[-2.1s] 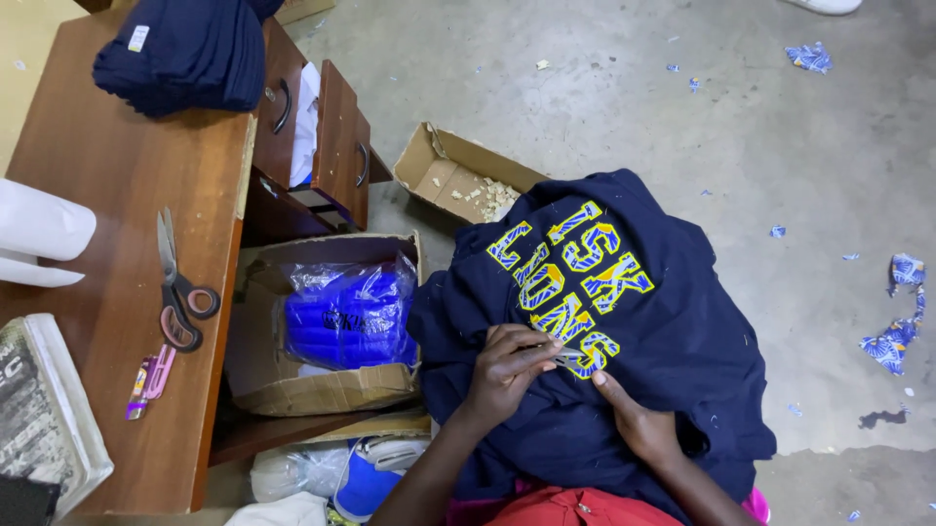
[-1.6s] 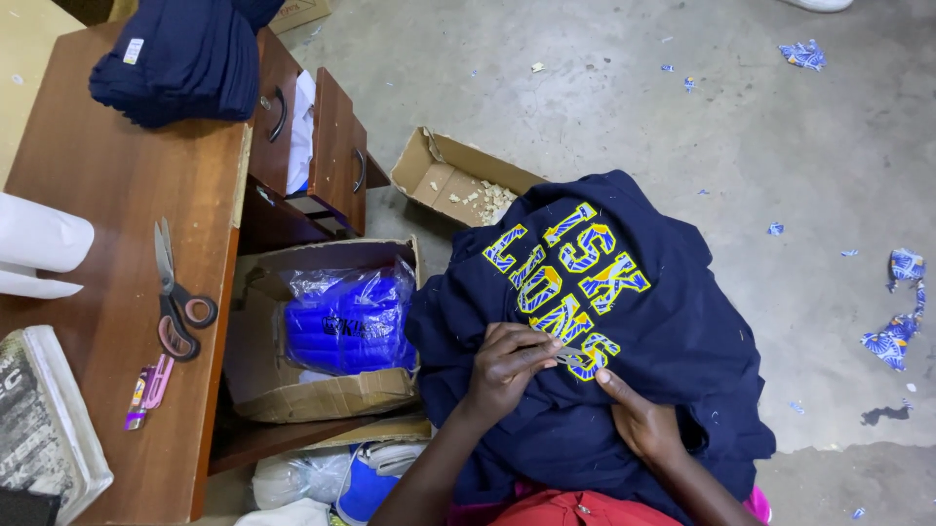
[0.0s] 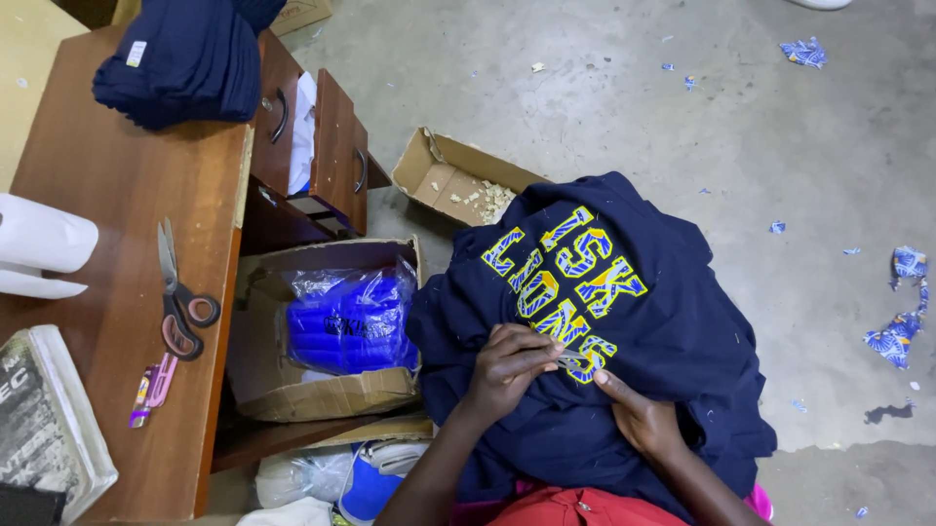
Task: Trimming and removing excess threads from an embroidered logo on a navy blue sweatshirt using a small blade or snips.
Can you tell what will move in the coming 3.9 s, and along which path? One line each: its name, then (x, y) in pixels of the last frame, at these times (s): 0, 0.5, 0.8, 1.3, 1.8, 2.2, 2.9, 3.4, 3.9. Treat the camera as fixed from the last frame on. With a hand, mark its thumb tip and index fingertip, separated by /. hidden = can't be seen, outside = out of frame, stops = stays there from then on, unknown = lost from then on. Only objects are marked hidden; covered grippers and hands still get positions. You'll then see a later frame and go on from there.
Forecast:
small metal thread snips: (566, 355) (569, 360) (568, 362) (568, 362) (566, 366) (563, 365) (565, 368) (565, 365) (555, 370)
left hand: (555, 367)/(561, 350) (556, 366)/(562, 354) (557, 365)/(562, 354) (555, 367)/(562, 357) (554, 376)/(559, 361) (553, 376)/(557, 355) (555, 374)/(560, 361) (557, 371)/(561, 361) (545, 382)/(541, 360)
right hand: (599, 382)/(600, 346) (615, 404)/(594, 379) (613, 397)/(594, 376) (603, 386)/(597, 370) (601, 384)/(600, 363) (616, 393)/(595, 370) (605, 387)/(598, 368) (608, 397)/(592, 377) (606, 410)/(597, 385)

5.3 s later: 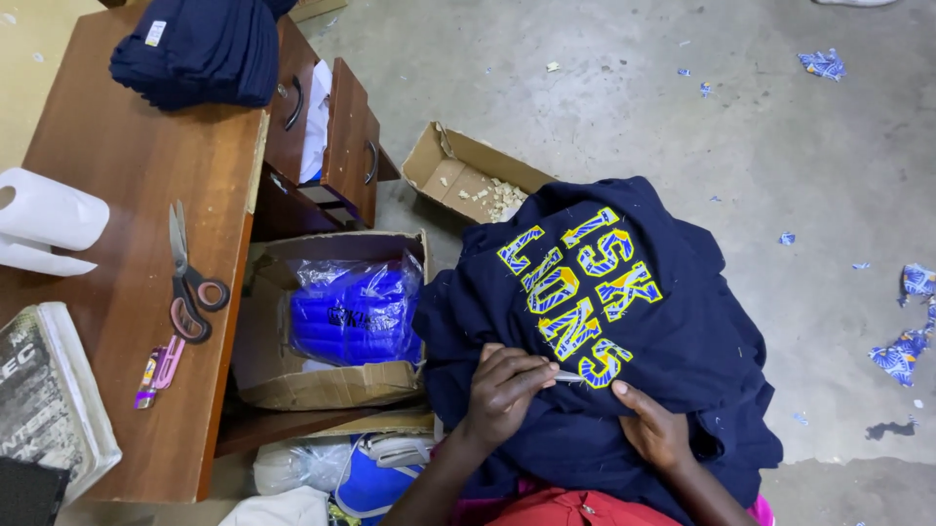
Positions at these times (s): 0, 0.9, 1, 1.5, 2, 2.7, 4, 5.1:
navy sweatshirt with ISK LIONS logo: (601, 335) (602, 333) (602, 332) (603, 331) (605, 334) (606, 332) (595, 333) (581, 335)
small metal thread snips: (563, 376) (570, 378) (570, 377) (571, 377) (582, 379) (598, 390) (586, 377) (591, 441)
left hand: (553, 379)/(556, 368) (560, 381)/(564, 370) (560, 380)/(565, 370) (558, 382)/(564, 370) (573, 394)/(572, 368) (588, 396)/(591, 378) (579, 388)/(580, 367) (579, 397)/(606, 378)
right hand: (619, 393)/(608, 372) (617, 409)/(614, 385) (619, 410)/(615, 385) (623, 414)/(614, 386) (608, 420)/(595, 394) (715, 394)/(648, 346) (629, 433)/(633, 413) (610, 414)/(593, 381)

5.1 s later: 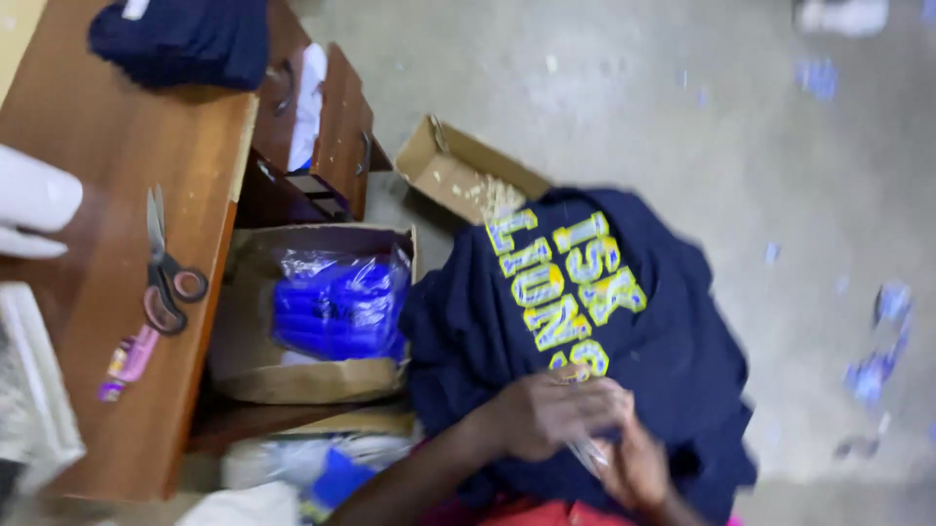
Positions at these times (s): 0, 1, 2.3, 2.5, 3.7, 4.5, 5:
small metal thread snips: (588, 450) (590, 405) (574, 377) (576, 378) (611, 394) (602, 386) (604, 389)
left hand: (578, 405)/(606, 386) (580, 394)/(602, 372) (571, 394)/(574, 365) (567, 395)/(570, 368) (601, 409)/(606, 378) (590, 402)/(602, 376) (594, 406)/(599, 378)
right hand: (606, 421)/(589, 386) (614, 428)/(609, 407) (634, 404)/(607, 383) (635, 401)/(609, 383) (619, 426)/(611, 405) (623, 428)/(612, 406) (622, 438)/(618, 419)

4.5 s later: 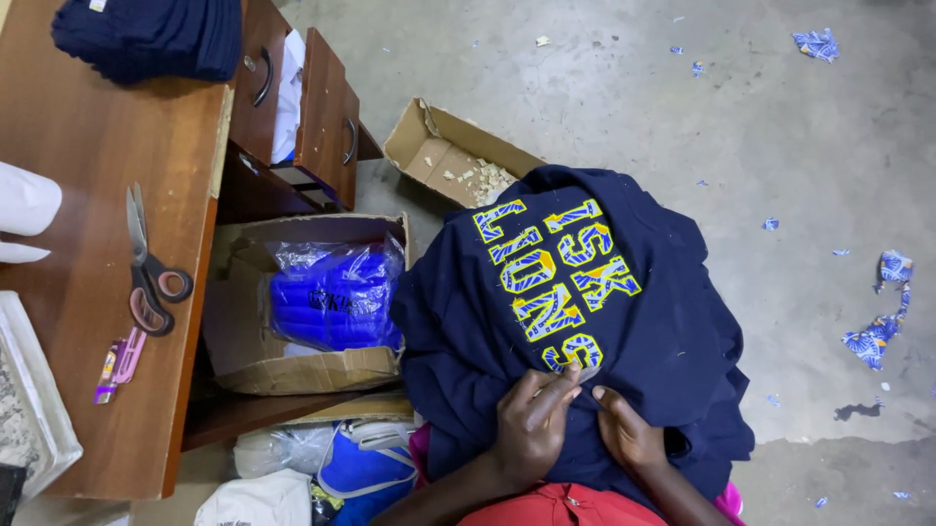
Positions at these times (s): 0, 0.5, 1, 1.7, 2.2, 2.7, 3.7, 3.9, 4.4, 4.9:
navy sweatshirt with ISK LIONS logo: (575, 324) (576, 326) (568, 343) (565, 342) (566, 345) (572, 340) (582, 337) (579, 338) stops
small metal thread snips: (581, 377) (582, 381) (583, 434) (581, 438) (550, 424) (527, 347) (537, 323) (531, 331) (516, 353) (519, 348)
left hand: (569, 394)/(580, 368) (573, 397)/(577, 370) (569, 433)/(590, 411) (567, 434)/(592, 421) (571, 430)/(583, 416) (538, 354)/(551, 338) (535, 369)/(550, 334) (499, 355)/(501, 328) (515, 358)/(518, 330) (521, 358)/(524, 326)

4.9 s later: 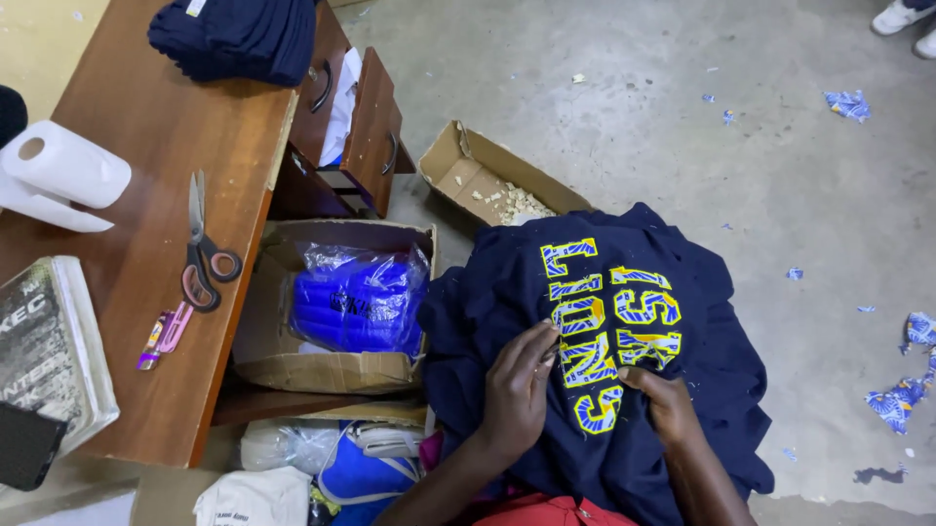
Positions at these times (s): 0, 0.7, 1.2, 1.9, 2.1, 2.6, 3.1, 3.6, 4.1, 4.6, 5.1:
small metal thread snips: (551, 354) (559, 378) (565, 395) (577, 386) (570, 385) (567, 386) (568, 386) (573, 385) (560, 370) (571, 369) (570, 370)
left hand: (553, 364)/(557, 333) (567, 365)/(561, 315) (561, 412)/(562, 379) (565, 403)/(573, 373) (559, 401)/(564, 370) (557, 401)/(561, 373) (549, 408)/(559, 377) (555, 409)/(566, 377) (549, 391)/(554, 359) (555, 385)/(564, 357) (554, 387)/(562, 358)
right hand: (628, 378)/(619, 359) (629, 383)/(608, 371) (644, 382)/(620, 368) (646, 376)/(623, 370) (646, 375)/(624, 367) (645, 375)/(625, 371) (642, 376)/(622, 366) (641, 377)/(622, 369) (642, 388)/(621, 376) (645, 397)/(629, 384) (645, 398)/(629, 384)

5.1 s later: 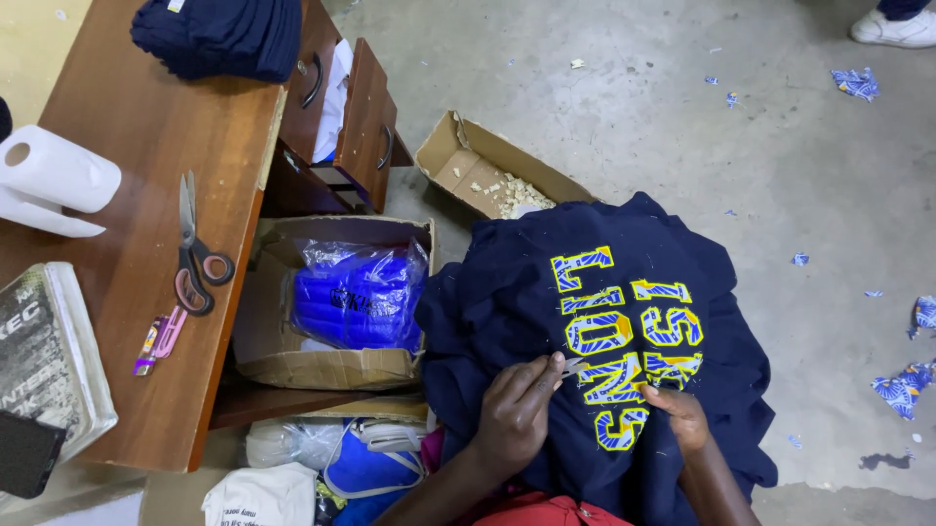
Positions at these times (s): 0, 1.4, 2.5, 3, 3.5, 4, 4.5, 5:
right hand: (648, 392)/(632, 378) (650, 389)/(633, 366) (650, 390)/(632, 377) (651, 391)/(634, 382) (647, 391)/(630, 381) (626, 394)/(616, 370) (626, 395)/(613, 375) (630, 397)/(618, 387)

